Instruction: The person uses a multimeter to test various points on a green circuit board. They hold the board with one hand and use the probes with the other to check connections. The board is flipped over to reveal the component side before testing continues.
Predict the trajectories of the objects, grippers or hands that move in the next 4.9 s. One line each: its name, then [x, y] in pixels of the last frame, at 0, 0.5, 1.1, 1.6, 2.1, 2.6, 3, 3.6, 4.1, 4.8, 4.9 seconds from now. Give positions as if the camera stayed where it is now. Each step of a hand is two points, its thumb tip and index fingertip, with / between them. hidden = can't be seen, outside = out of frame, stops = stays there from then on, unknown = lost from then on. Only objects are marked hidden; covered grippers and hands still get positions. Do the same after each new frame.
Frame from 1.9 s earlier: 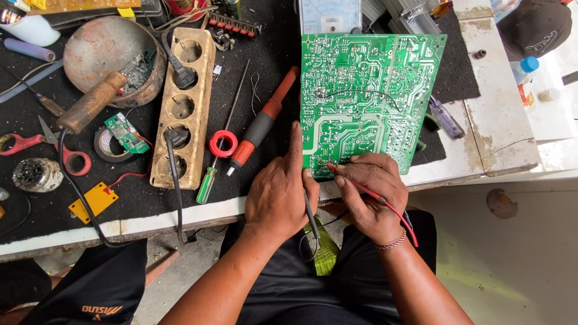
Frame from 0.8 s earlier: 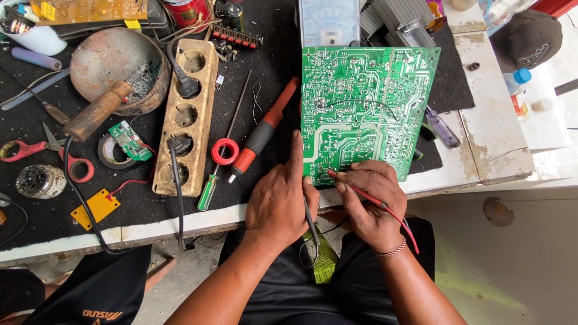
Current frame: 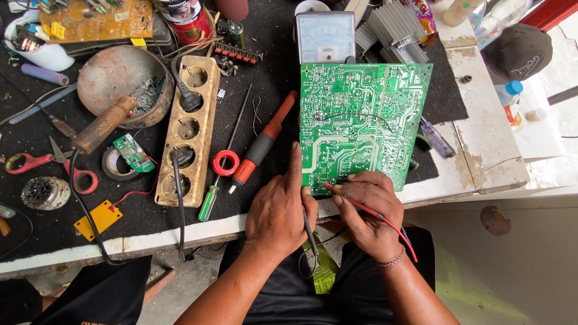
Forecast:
green circuit board: [360, 126] [356, 127] [357, 130] [356, 131] [346, 126] [346, 128] [346, 131] [358, 138] [358, 135] [351, 126] [350, 124]
red multimeter probe: [352, 201] [348, 208] [345, 214] [356, 207] [320, 219] [339, 206] [377, 175] [388, 185] [396, 221] [370, 198] [367, 194]
black multimeter probe: [308, 230] [306, 229] [303, 223] [303, 223] [301, 235] [311, 204] [298, 207] [290, 192] [298, 201] [303, 193] [303, 191]
left hand: [304, 191]/[293, 143] [307, 190]/[292, 142] [310, 190]/[294, 145] [311, 191]/[315, 146] [324, 200]/[313, 146] [308, 203]/[327, 160] [312, 185]/[315, 160] [316, 185]/[304, 167] [318, 187]/[312, 174] [318, 182]/[303, 166] [318, 182]/[304, 165]
right hand: [337, 197]/[337, 190] [334, 200]/[330, 190] [335, 212]/[330, 198] [349, 215]/[334, 201] [310, 249]/[299, 234] [324, 229]/[316, 212] [339, 187]/[354, 163] [340, 198]/[364, 175] [381, 201]/[385, 171] [343, 192]/[344, 183] [343, 192]/[345, 183]

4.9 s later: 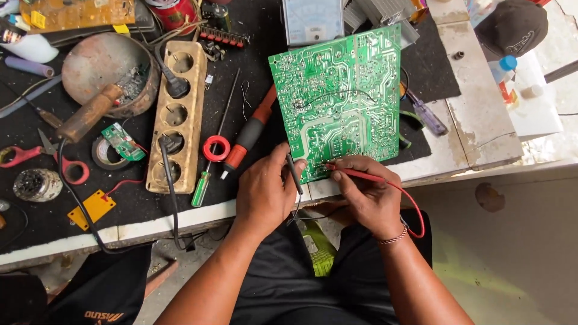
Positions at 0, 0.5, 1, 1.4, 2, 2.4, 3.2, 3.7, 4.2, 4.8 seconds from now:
red multimeter probe: [358, 173] [352, 180] [353, 180] [356, 179] [353, 177] [354, 177] [354, 176] [354, 176] [356, 177] [332, 203]
right hand: [333, 172]/[335, 164] [330, 174]/[331, 170] [328, 175]/[330, 171] [330, 174]/[332, 170] [327, 173]/[330, 170] [328, 172]/[331, 168] [329, 173]/[332, 169] [329, 174]/[333, 168] [330, 176]/[334, 171] [315, 190]/[327, 192]

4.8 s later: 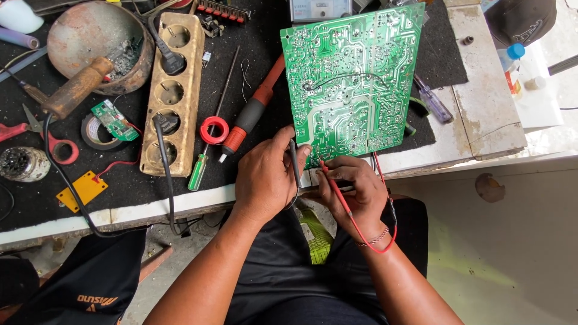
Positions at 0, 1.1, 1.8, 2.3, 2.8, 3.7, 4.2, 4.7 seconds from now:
red multimeter probe: [335, 188] [331, 184] [333, 187] [339, 190] [345, 188] [367, 177] stops
right hand: [317, 174]/[330, 176] [318, 168]/[330, 174] [318, 171]/[331, 176] [322, 177]/[332, 179] [332, 179]/[337, 178] [349, 166]/[355, 161] [345, 162]/[352, 154] [349, 163]/[355, 156]

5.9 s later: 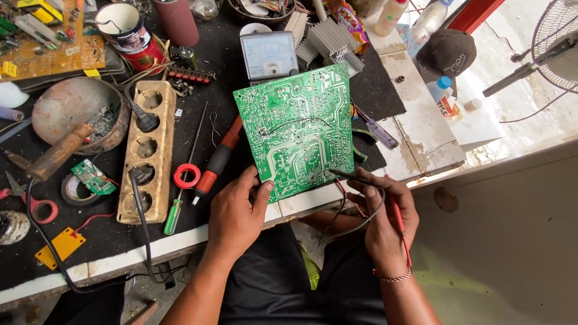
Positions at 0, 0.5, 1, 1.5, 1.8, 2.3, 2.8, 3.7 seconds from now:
red multimeter probe: [396, 212] [373, 202] [361, 203] [348, 179] [344, 176] [337, 172] [336, 178] [347, 174]
black multimeter probe: [350, 177] [328, 166] [324, 168] [328, 164] [327, 161] [326, 172] [326, 173] [336, 167]
left hand: [269, 185]/[267, 173] [273, 184]/[263, 170] [273, 184]/[262, 168] [273, 183]/[263, 166] [274, 184]/[263, 166] [274, 183]/[264, 170] [268, 180]/[239, 146] [295, 156]/[266, 149]
right hand: [371, 192]/[373, 182] [343, 186]/[345, 177] [332, 188]/[335, 180] [319, 165]/[321, 155] [318, 161]/[318, 152] [314, 165]/[311, 159] [313, 165]/[312, 158] [322, 161]/[323, 156]

